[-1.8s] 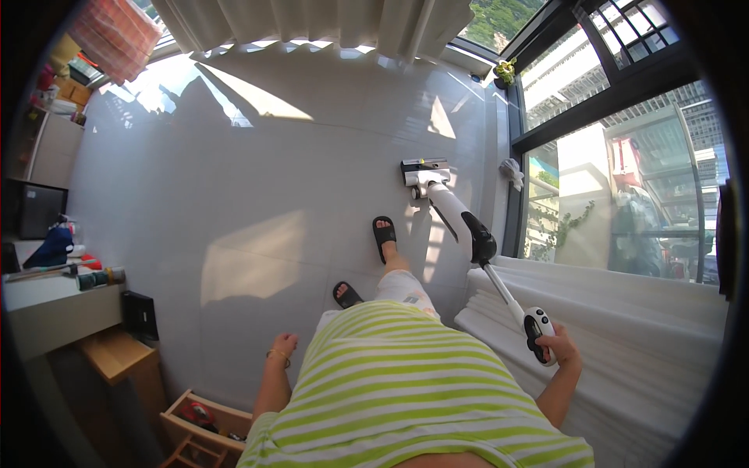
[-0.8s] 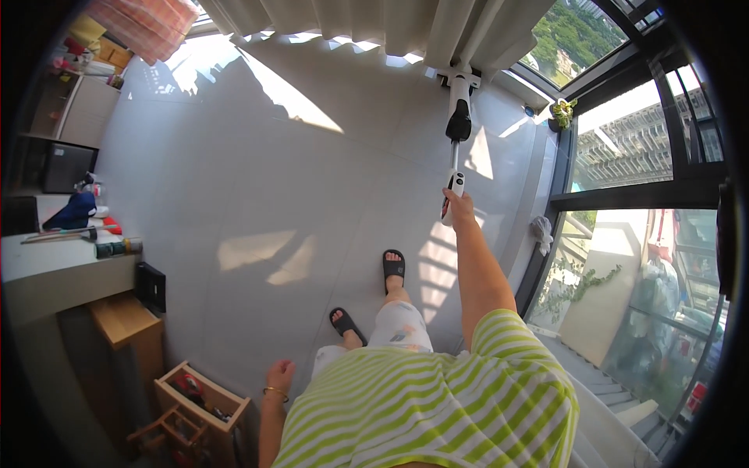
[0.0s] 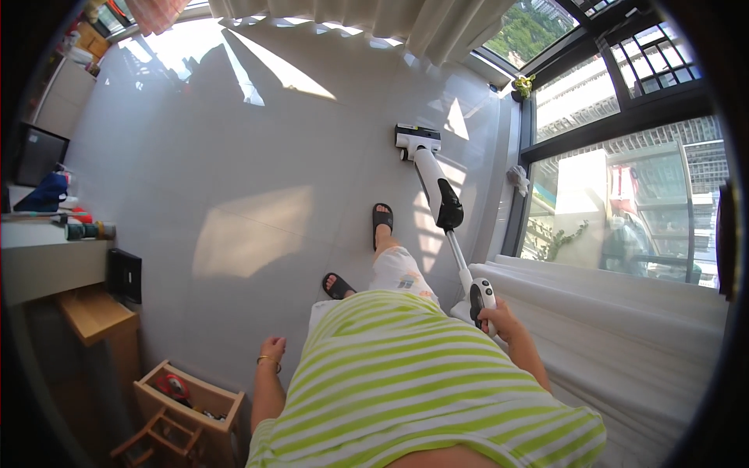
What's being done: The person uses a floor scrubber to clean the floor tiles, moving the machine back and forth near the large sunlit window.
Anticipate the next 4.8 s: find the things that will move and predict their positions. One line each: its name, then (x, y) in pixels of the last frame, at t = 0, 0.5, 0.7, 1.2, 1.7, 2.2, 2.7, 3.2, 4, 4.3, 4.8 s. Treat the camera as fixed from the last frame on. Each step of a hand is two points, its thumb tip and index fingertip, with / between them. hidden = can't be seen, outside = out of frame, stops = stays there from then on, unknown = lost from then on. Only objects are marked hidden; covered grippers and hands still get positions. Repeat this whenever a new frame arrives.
white and black floor scrubber: (442, 199) (448, 189) (425, 139) (409, 58) (403, 81) (404, 199) (408, 182) (374, 64) (351, 88) (338, 177) (375, 264)
left hand: (285, 338)/(283, 339) (289, 303)/(288, 305) (284, 294)/(281, 295) (275, 320)/(272, 322) (275, 300)/(271, 298) (262, 324)/(261, 325) (262, 301)/(261, 301) (242, 287)/(241, 288) (236, 282)/(233, 279) (227, 297)/(225, 295) (223, 307)/(224, 309)
right hand: (481, 314)/(483, 309) (505, 296)/(508, 292) (452, 237)/(457, 237) (406, 105)/(409, 110) (401, 141)/(406, 147) (458, 326)/(461, 320) (469, 298)/(474, 300) (380, 127)/(385, 132) (349, 156)/(355, 162) (357, 300)/(364, 300) (440, 404)/(447, 404)

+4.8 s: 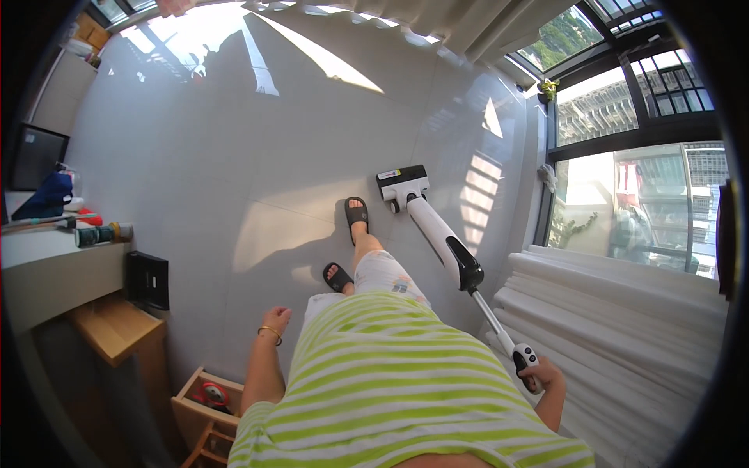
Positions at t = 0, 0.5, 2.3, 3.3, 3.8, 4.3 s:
white and black floor scrubber: (456, 257) (404, 127) (395, 185) (354, 20) (334, 46) (343, 148)
left hand: (290, 310)/(289, 311) (266, 279)/(263, 281) (223, 297)/(226, 300) (192, 257)/(191, 259) (192, 242)/(191, 243) (187, 243)/(188, 247)
right hand: (522, 373)/(525, 372) (424, 231)/(425, 238) (480, 310)/(482, 304) (344, 67)/(348, 72) (320, 117)/(324, 122) (400, 288)/(407, 285)

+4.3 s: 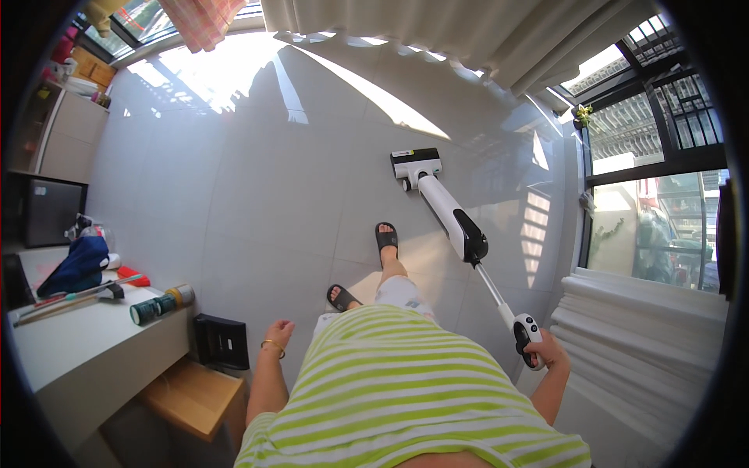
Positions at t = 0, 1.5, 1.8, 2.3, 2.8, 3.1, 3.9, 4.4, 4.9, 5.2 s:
white and black floor scrubber: (465, 233) (402, 91) (389, 145) (326, 153) (389, 105) (340, 96) (208, 131) (314, 105) (322, 100) (246, 99)
left hand: (293, 323)/(291, 323) (322, 343)/(318, 342) (297, 352)/(293, 352) (266, 334)/(266, 335) (205, 285)/(208, 288) (170, 241)/(174, 242) (123, 167)/(123, 164) (224, 142)/(229, 138) (253, 127)/(252, 125) (168, 110)/(171, 110)
right hand: (528, 349)/(530, 345) (424, 147)/(429, 154) (418, 207)/(424, 215) (331, 169)/(332, 172) (388, 137)/(388, 144) (314, 125)/(312, 133) (133, 164)/(138, 173) (257, 238)/(256, 245) (173, 276)/(172, 280) (181, 202)/(181, 207)

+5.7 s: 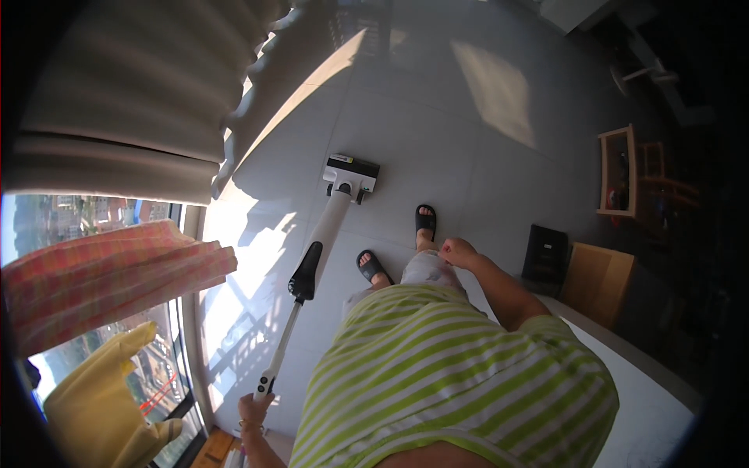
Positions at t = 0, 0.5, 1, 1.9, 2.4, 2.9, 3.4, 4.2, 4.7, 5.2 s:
white and black floor scrubber: (309, 267) (363, 147) (452, 51) (343, 248) (327, 242) (469, 124) (483, 107) (347, 300) (340, 326) (409, 213)
left hand: (271, 395)/(263, 399) (305, 265)/(296, 273) (451, 101)/(443, 106) (298, 369)/(289, 370) (241, 352)/(232, 363) (448, 216)/(435, 218) (459, 169)/(450, 170) (308, 419)/(301, 415) (314, 450)/(306, 449) (403, 303)/(397, 304)
right hand: (441, 253)/(444, 252) (489, 259)/(491, 261) (508, 289)/(507, 293) (445, 296)/(450, 294) (463, 302)/(467, 304) (506, 317)/(505, 321) (492, 335)/(490, 338) (454, 353)/(456, 353) (466, 339)/(467, 341) (495, 343)/(496, 343)

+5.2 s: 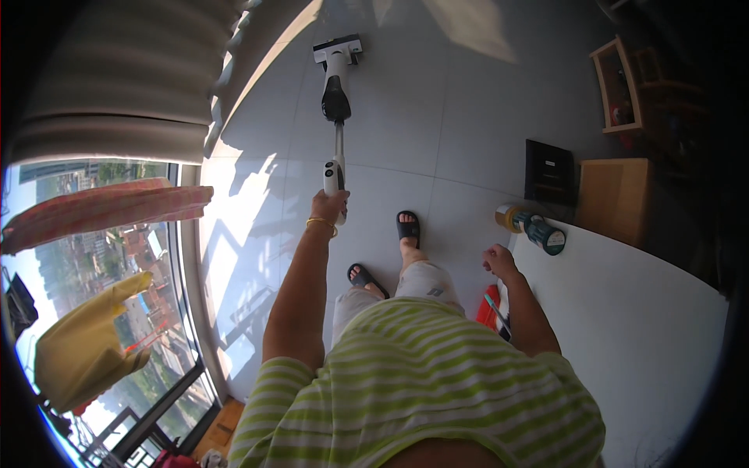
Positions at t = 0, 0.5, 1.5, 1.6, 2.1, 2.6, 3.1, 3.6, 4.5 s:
white and black floor scrubber: (335, 97) (329, 163) (295, 274) (311, 257) (400, 158) (424, 125) (347, 253) (290, 275) (486, 163)
left hand: (347, 192)/(342, 196) (337, 278)/(332, 276) (232, 375)/(231, 366) (249, 361)/(249, 353) (367, 267)/(362, 264) (402, 212)/(396, 209) (292, 357)/(290, 351) (204, 349)/(203, 343) (427, 240)/(417, 236)
right hand: (484, 255)/(486, 256) (458, 293)/(463, 292) (410, 316)/(416, 314) (416, 315)/(423, 310) (456, 302)/(462, 301) (454, 309)/(459, 310) (382, 323)/(388, 318) (359, 342)/(364, 334) (435, 319)/(442, 317)

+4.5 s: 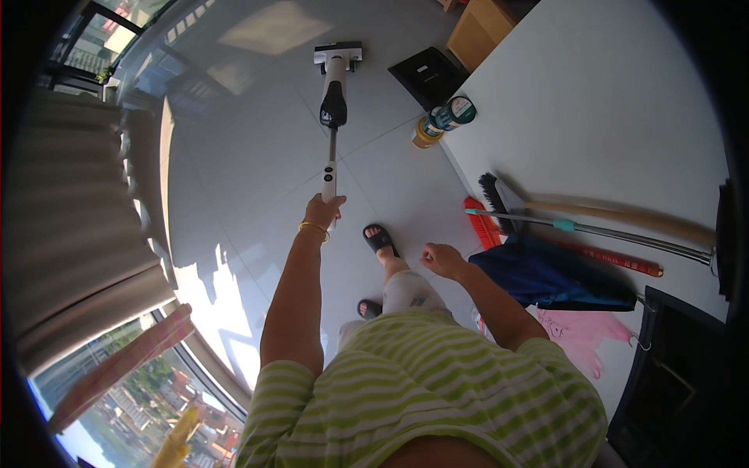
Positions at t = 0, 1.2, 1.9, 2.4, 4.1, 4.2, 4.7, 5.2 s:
white and black floor scrubber: (334, 103) (363, 283) (301, 84) (307, 118) (362, 209) (362, 212) (387, 340) (411, 417)
left hand: (343, 199)/(336, 204) (313, 375)/(303, 373) (313, 357)/(307, 354) (325, 371)/(325, 367) (367, 420)/(361, 417) (367, 421)/(360, 418) (353, 426)/(347, 421) (348, 419)/(345, 416)
right hand: (421, 260)/(428, 255) (445, 369)/(445, 361) (342, 137)/(348, 138) (349, 193)/(356, 192) (385, 250)/(390, 252) (385, 254)/(390, 255) (418, 383)/(421, 380) (465, 457)/(468, 456)

